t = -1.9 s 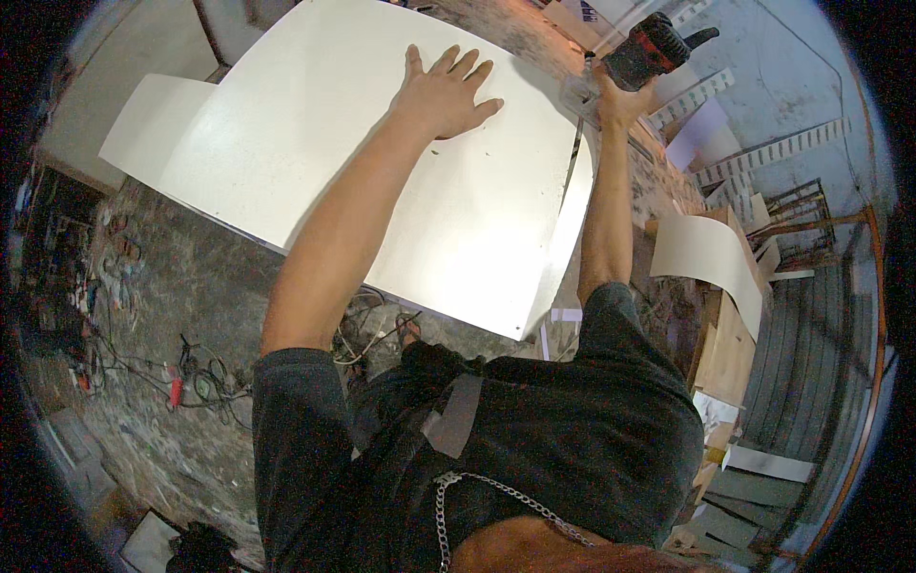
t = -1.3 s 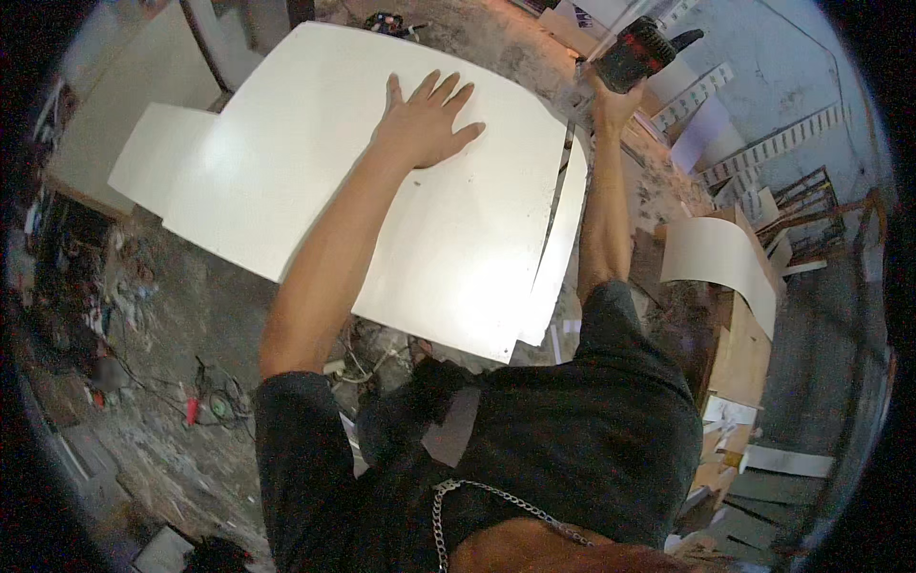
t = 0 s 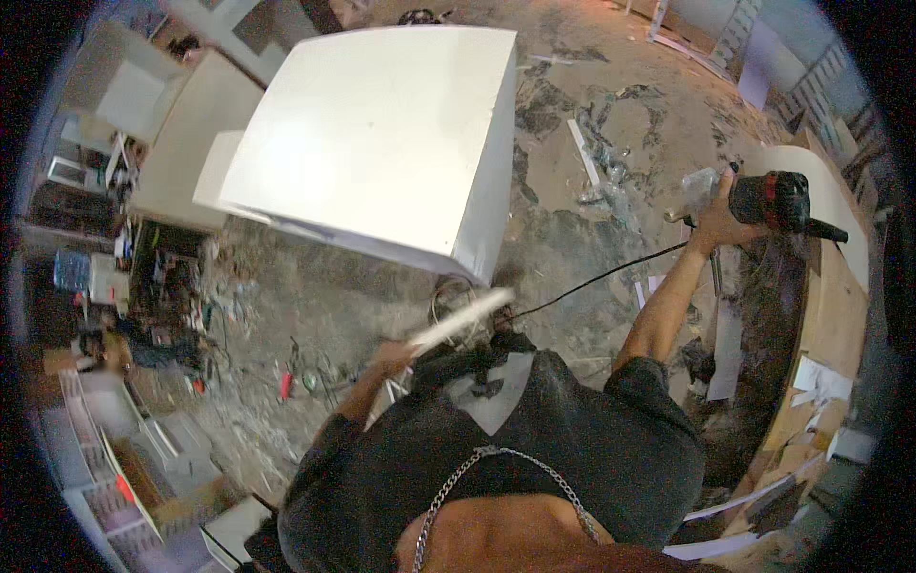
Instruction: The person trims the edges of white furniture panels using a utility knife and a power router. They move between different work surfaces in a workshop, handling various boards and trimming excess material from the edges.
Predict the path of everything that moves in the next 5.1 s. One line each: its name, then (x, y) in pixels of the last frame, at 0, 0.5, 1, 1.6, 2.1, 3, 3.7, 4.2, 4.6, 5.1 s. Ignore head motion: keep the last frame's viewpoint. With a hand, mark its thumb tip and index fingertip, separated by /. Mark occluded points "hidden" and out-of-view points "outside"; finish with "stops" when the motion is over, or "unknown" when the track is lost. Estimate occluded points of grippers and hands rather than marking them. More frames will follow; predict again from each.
black and red trim router: (763, 199) (633, 192) (473, 210) (447, 204) (436, 194) (436, 182) (473, 152) (479, 137) (470, 128) (475, 111)
long white laminate offcut strip: (461, 319) (330, 374) hidden hidden hidden hidden hidden hidden hidden hidden
left hand: (411, 364)/(414, 352) (327, 149)/(315, 125) (370, 147)/(354, 105) (364, 154)/(350, 116) (369, 152)/(359, 115) stops
right hand: (724, 165)/(762, 187) (565, 191)/(619, 180) (423, 227)/(458, 202) (410, 218)/(441, 192) (404, 214)/(431, 188) (406, 202)/(437, 173) (439, 179)/(465, 156) (442, 167)/(481, 140) (437, 157)/(469, 131) (439, 140)/(475, 112)

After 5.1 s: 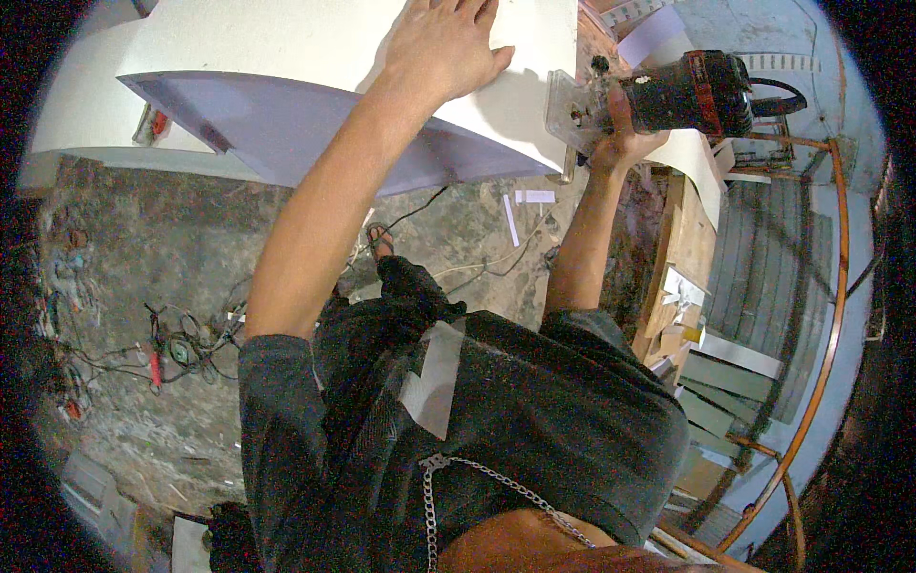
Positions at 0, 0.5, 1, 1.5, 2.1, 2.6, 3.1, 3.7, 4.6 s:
black and red trim router: (678, 97) (674, 94) (676, 85) (672, 74) (674, 60) (669, 44) (669, 38) (665, 23) (666, 10)
right hand: (618, 88)/(649, 82) (615, 83)/(646, 78) (613, 76)/(645, 72) (610, 63)/(640, 60) (616, 51)/(643, 46) (615, 36)/(645, 36) (614, 31)/(642, 30) (618, 23)/(647, 18) (613, 6)/(641, 6)

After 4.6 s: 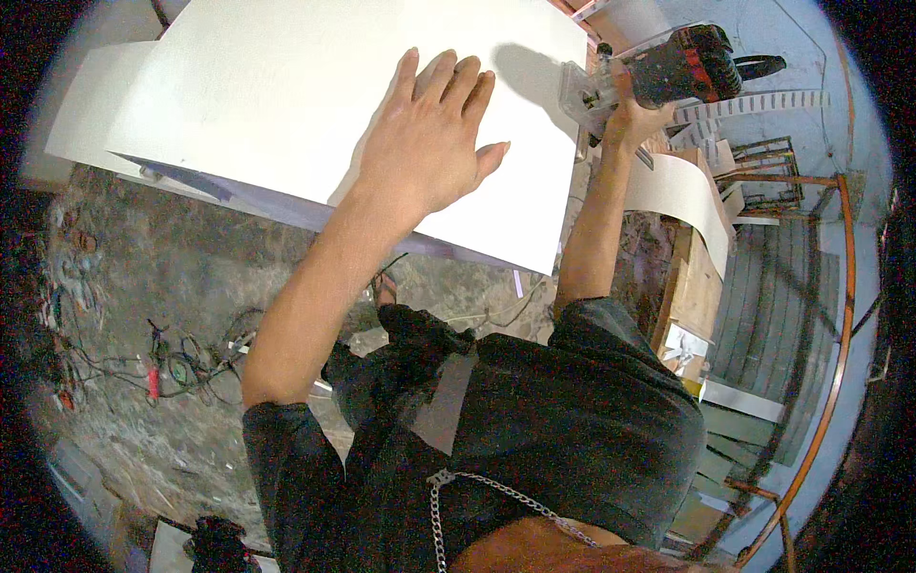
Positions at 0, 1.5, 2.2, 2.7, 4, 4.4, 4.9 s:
black and red trim router: (676, 70) (665, 31) (659, 19) (661, 15) (656, 8) (652, 3) (659, 25)
right hand: (619, 67)/(649, 66) (612, 25)/(644, 27) (613, 17)/(646, 17) (613, 14)/(640, 13) (613, 4)/(644, 6) outside/(639, 0) (627, 18)/(654, 23)

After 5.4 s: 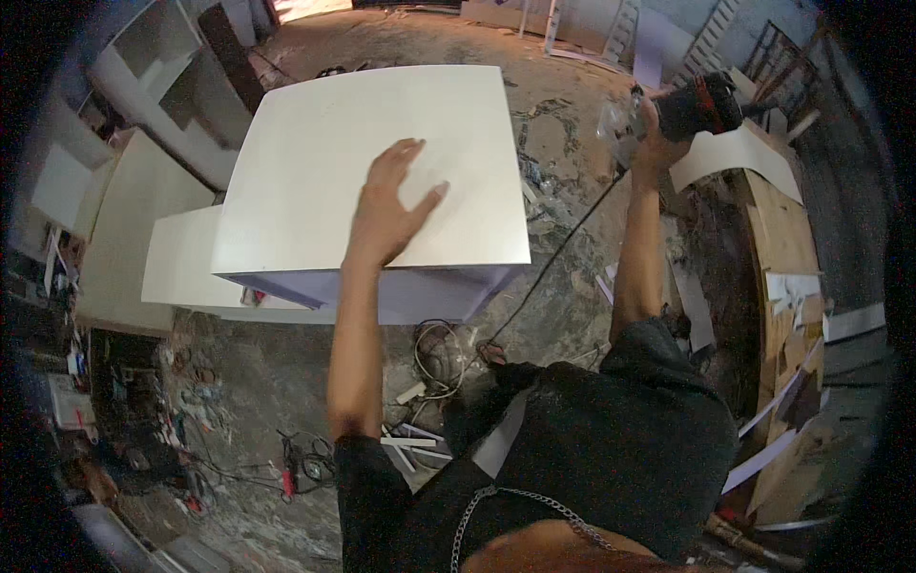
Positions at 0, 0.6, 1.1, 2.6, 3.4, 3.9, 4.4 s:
black and red trim router: (690, 110) (786, 206) (795, 148) (641, 1) (560, 13) stops
left hand: (438, 192)/(416, 150) (628, 323)/(607, 309) (648, 262)/(642, 263) (592, 153)/(596, 195) (543, 110)/(521, 120) (531, 118)/(513, 133) (527, 116)/(505, 132)
right hand: (656, 109)/(683, 106) (767, 200)/(755, 185) (785, 141)/(774, 128) (625, 13)/(613, 7) (557, 44)/(545, 30) (565, 44)/(548, 22) (561, 51)/(543, 24)

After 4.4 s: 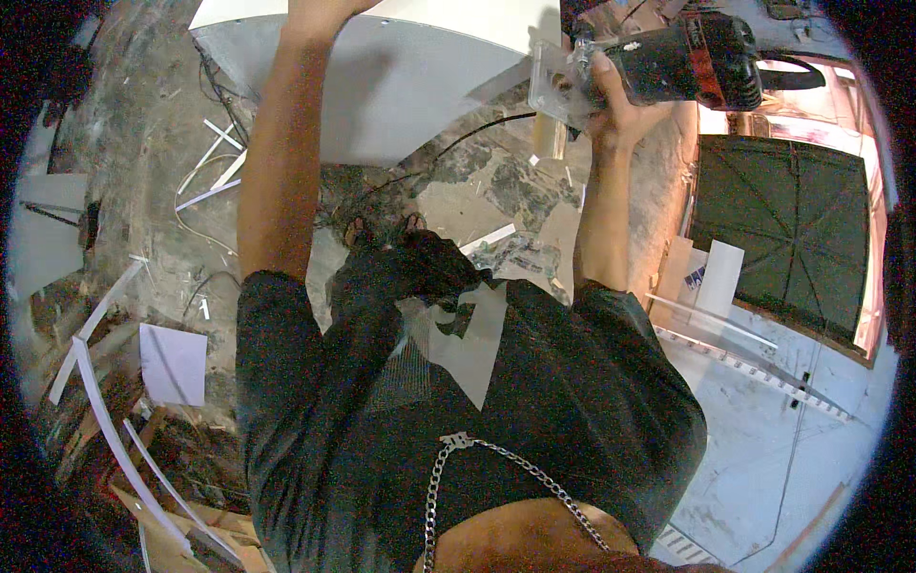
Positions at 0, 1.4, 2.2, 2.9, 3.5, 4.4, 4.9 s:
black and red trim router: (670, 66) (661, 42) (649, 14) (648, 14) (649, 12) (656, 22) outside
right hand: (591, 58)/(644, 45) (587, 34)/(623, 27) (577, 13)/(613, 5) (576, 14)/(615, 4) (571, 17)/(622, 4) (581, 23)/(635, 12) outside

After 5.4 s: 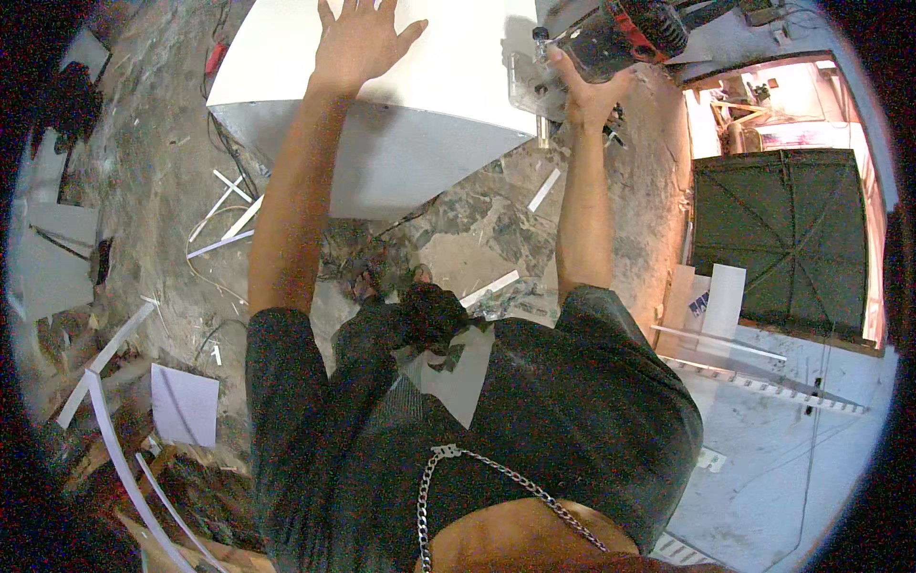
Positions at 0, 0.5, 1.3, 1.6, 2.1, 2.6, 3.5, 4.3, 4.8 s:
black and red trim router: (610, 40) (612, 40) (608, 11) (598, 2) outside outside outside outside outside
left hand: (421, 26)/outside (423, 28)/outside (427, 29)/outside (427, 29)/outside (423, 46)/outside (422, 41)/outside (420, 40)/outside (422, 30)/outside (414, 45)/outside
right hand: (557, 52)/(602, 42) (554, 53)/(599, 41) (553, 19)/(604, 13) (546, 5)/outside outside outside outside outside outside

